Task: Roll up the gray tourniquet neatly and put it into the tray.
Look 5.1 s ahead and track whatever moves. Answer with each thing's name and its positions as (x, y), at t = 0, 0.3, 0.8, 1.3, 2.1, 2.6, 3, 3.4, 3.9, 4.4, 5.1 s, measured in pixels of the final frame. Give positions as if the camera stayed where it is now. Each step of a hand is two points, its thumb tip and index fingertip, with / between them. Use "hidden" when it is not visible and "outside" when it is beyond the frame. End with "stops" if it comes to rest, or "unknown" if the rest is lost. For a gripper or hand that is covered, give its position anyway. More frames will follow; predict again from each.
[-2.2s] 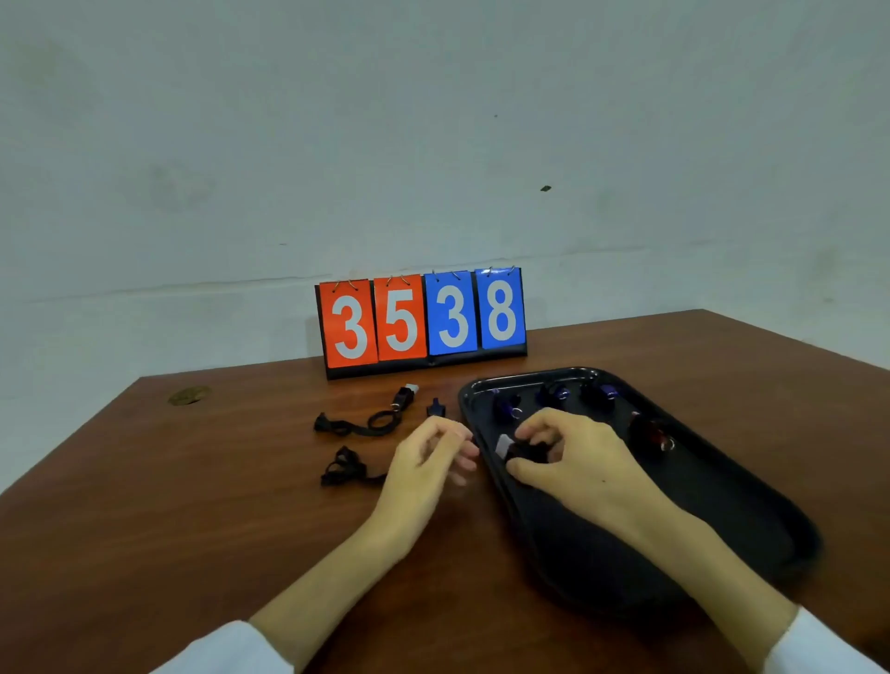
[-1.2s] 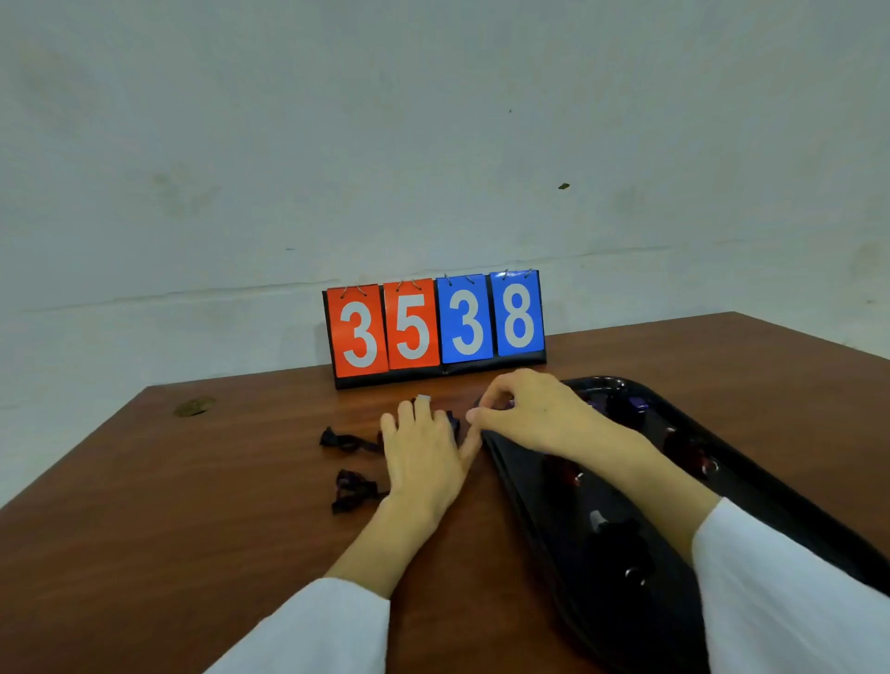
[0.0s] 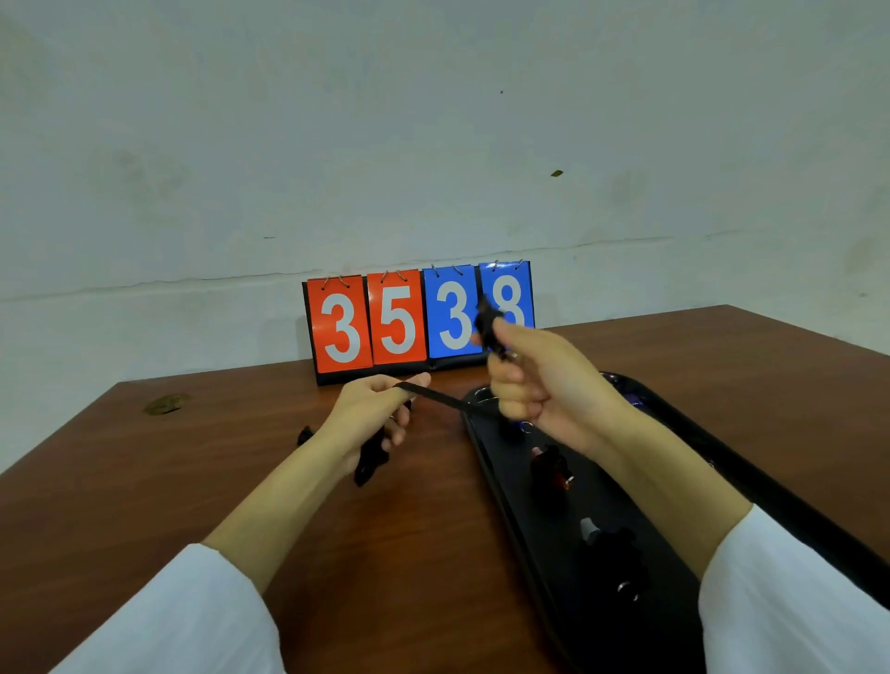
all-black whistle with lanyard: (488, 328) (476, 364) (517, 317) (501, 336) (513, 332) (486, 360) (495, 320) (536, 298) (453, 407) (452, 353) (457, 400)
left hand: (427, 376)/(423, 396) (406, 415)/(410, 392) (414, 451)/(441, 407) (463, 412)/(473, 410) (410, 384)/(413, 359) (401, 421)/(395, 396) (494, 408)/(496, 364) (485, 388)/(488, 407) (456, 392)/(467, 390) (461, 370)/(468, 388) (466, 382)/(451, 403)
right hand: (492, 323)/(470, 343) (473, 364)/(472, 385) (515, 316)/(490, 334) (497, 340)/(487, 352) (510, 334)/(501, 347) (481, 359)/(483, 361) (481, 339)/(488, 324) (530, 311)/(533, 305) (469, 421)/(470, 404) (467, 378)/(466, 370) (467, 409)/(466, 390)

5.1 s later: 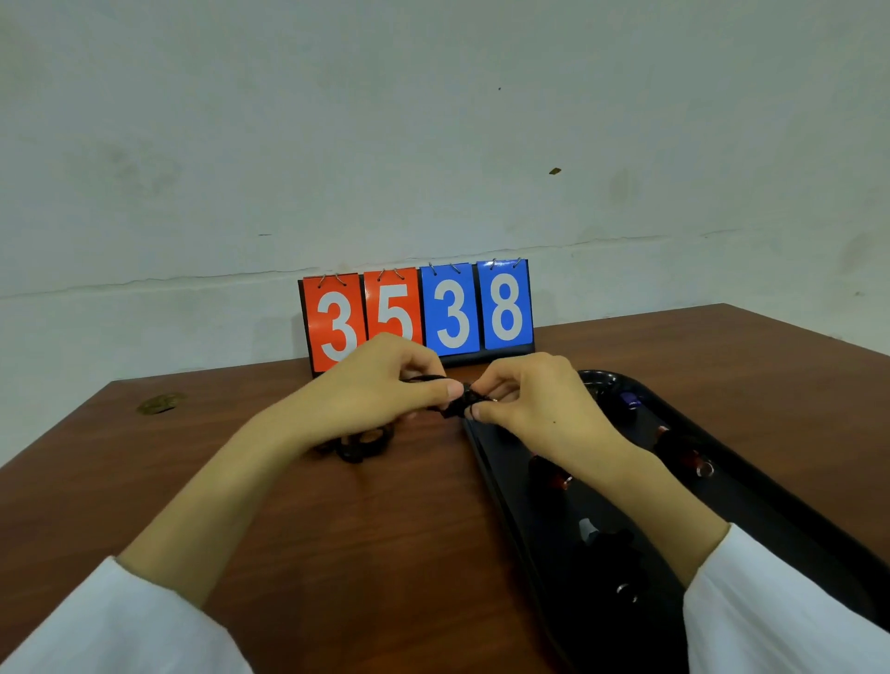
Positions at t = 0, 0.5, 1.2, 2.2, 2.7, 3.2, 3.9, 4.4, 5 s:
all-black whistle with lanyard: (456, 399) (425, 385) (478, 346) (445, 351) (483, 339) (452, 399) (430, 384) (472, 353) (459, 396)
left hand: (465, 381)/(450, 402) (446, 343)/(426, 400) (470, 360)/(466, 408) (442, 353)/(417, 402) (480, 384)/(481, 416) (474, 375)/(457, 396) (443, 381)/(438, 413) (472, 379)/(477, 399) (462, 369)/(470, 368)
right hand: (466, 408)/(465, 389) (445, 404)/(452, 384) (496, 358)/(499, 346) (463, 377)/(466, 361) (497, 353)/(504, 342) (460, 404)/(461, 386) (454, 401)/(451, 389) (488, 369)/(495, 361) (466, 401)/(470, 385)

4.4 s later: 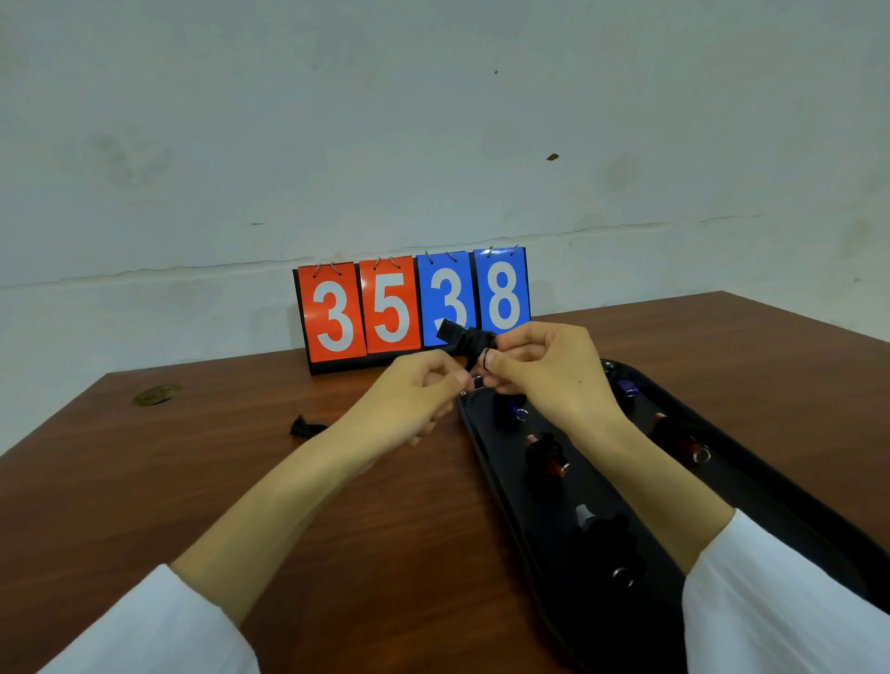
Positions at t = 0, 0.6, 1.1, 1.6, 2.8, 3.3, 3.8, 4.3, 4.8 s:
all-black whistle with lanyard: (466, 341) (453, 384) (433, 361) (468, 313) (438, 361) (446, 360) (453, 354) (444, 436) (437, 439)
left hand: (466, 367)/(472, 387) (456, 357)/(464, 356) (433, 351)/(449, 342) (441, 328)/(442, 319) (409, 349)/(427, 349) (448, 396)/(473, 371) (448, 370)/(462, 388) (428, 423)/(429, 414) (415, 427)/(420, 411)
right hand: (482, 357)/(490, 348) (461, 389)/(464, 373) (455, 381)/(443, 382) (478, 336)/(464, 343) (460, 381)/(447, 383) (463, 380)/(451, 378) (471, 369)/(470, 363) (456, 436)/(455, 420) (442, 438)/(439, 421)

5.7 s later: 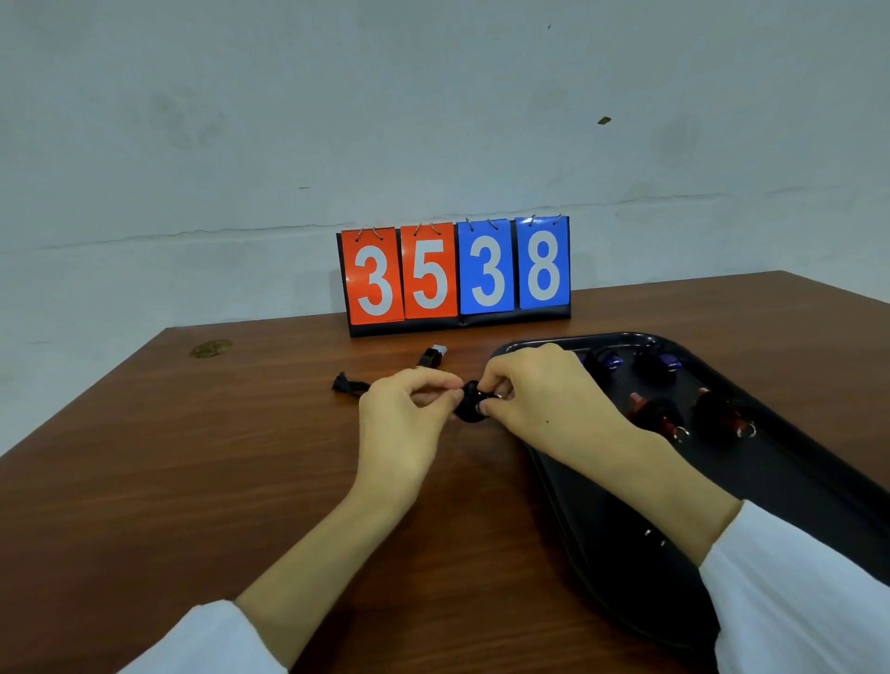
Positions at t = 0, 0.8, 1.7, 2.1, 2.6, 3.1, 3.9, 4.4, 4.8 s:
all-black whistle with lanyard: (470, 402) (471, 414) (466, 424) (449, 428) (478, 416) (759, 482) (773, 497) (782, 506) (782, 506)
black whistle with gray tip and lanyard: (431, 357) (431, 357) (431, 357) (431, 357) (431, 357) (431, 357) (431, 357) (431, 357) (511, 313)
left hand: (457, 389)/(466, 376) (462, 399)/(460, 360) (457, 392)/(467, 390) (442, 386)/(452, 399) (473, 386)/(480, 403) (449, 375)/(468, 400) (413, 371)/(407, 359) (434, 348)/(420, 352) (508, 333)/(511, 343)
right hand: (469, 400)/(473, 386) (467, 403)/(469, 393) (469, 416)/(466, 401) (458, 422)/(452, 410) (455, 437)/(455, 368) (692, 476)/(728, 461) (537, 371)/(557, 385) (468, 368)/(484, 380) (499, 305)/(498, 315)

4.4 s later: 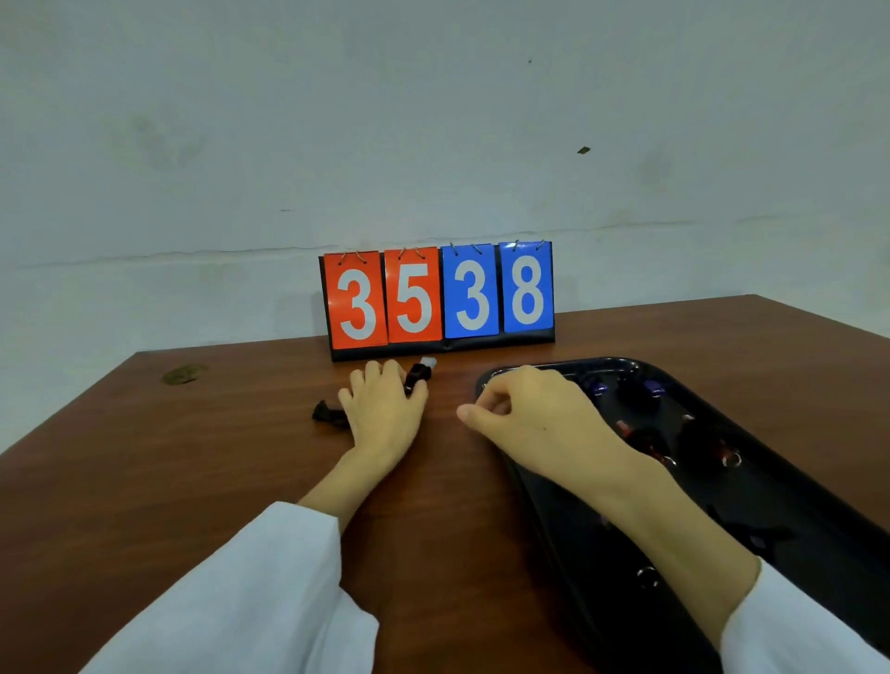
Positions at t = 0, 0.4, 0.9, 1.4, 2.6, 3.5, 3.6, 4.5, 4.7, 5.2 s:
black whistle with gray tip and lanyard: (419, 372) (497, 342) (526, 343) (519, 348) (465, 357) (465, 434) (451, 452) (478, 402) (457, 441) (447, 388)
left hand: (419, 374)/(404, 377) (495, 363)/(498, 372) (404, 398)/(414, 392) (353, 406)/(364, 400) (466, 386)/(478, 419) (450, 408)/(471, 390) (446, 405)/(465, 387) (484, 415)/(484, 438) (472, 414)/(466, 433) (437, 392)/(436, 439)
right hand: (454, 398)/(471, 409) (485, 334)/(485, 343) (522, 310)/(525, 356) (507, 307)/(509, 371) (459, 364)/(453, 374) (481, 433)/(475, 442) (467, 450)/(471, 467) (490, 399)/(480, 390) (474, 438)/(470, 450) (464, 395)/(456, 414)

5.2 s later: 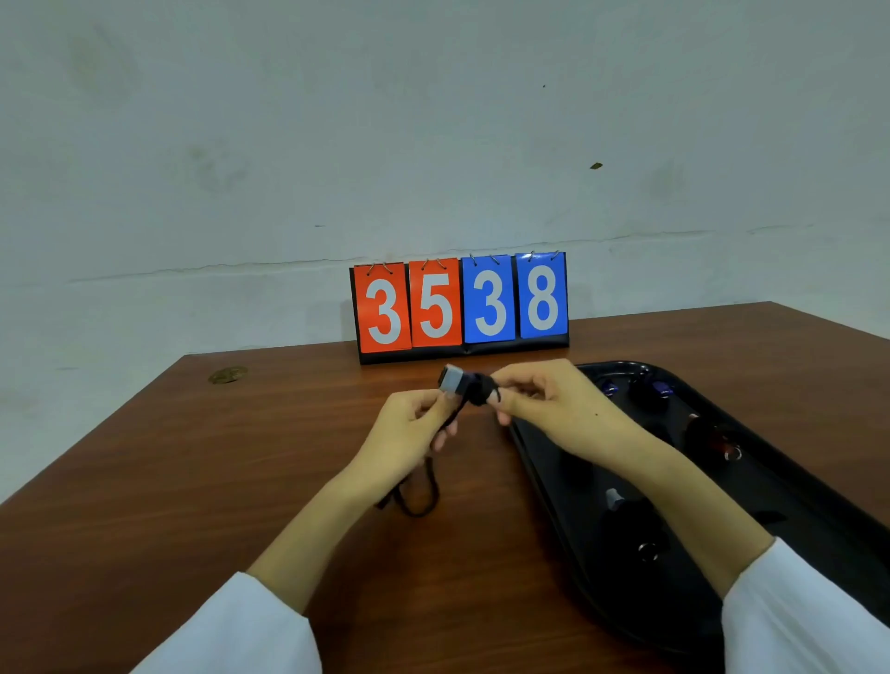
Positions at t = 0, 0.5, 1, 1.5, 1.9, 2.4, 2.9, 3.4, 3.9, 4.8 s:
black whistle with gray tip and lanyard: (469, 385) (506, 378) (461, 449) (475, 375) (500, 373) (472, 439) (446, 462) (489, 383) (487, 407) (484, 431)
left hand: (459, 389)/(459, 431) (495, 399)/(500, 424) (472, 390)/(464, 412) (474, 392)/(472, 437) (486, 397)/(494, 436) (495, 415)/(476, 437) (484, 408)/(486, 451) (479, 415)/(494, 431) (476, 412)/(484, 399) (475, 421)/(480, 405)
right hand: (484, 391)/(477, 407) (522, 377)/(518, 376) (476, 447)/(467, 447) (488, 385)/(475, 385) (514, 378)/(507, 378) (486, 434)/(483, 436) (463, 460)/(470, 481) (504, 388)/(496, 393) (497, 404)/(493, 399) (481, 418)/(482, 414)

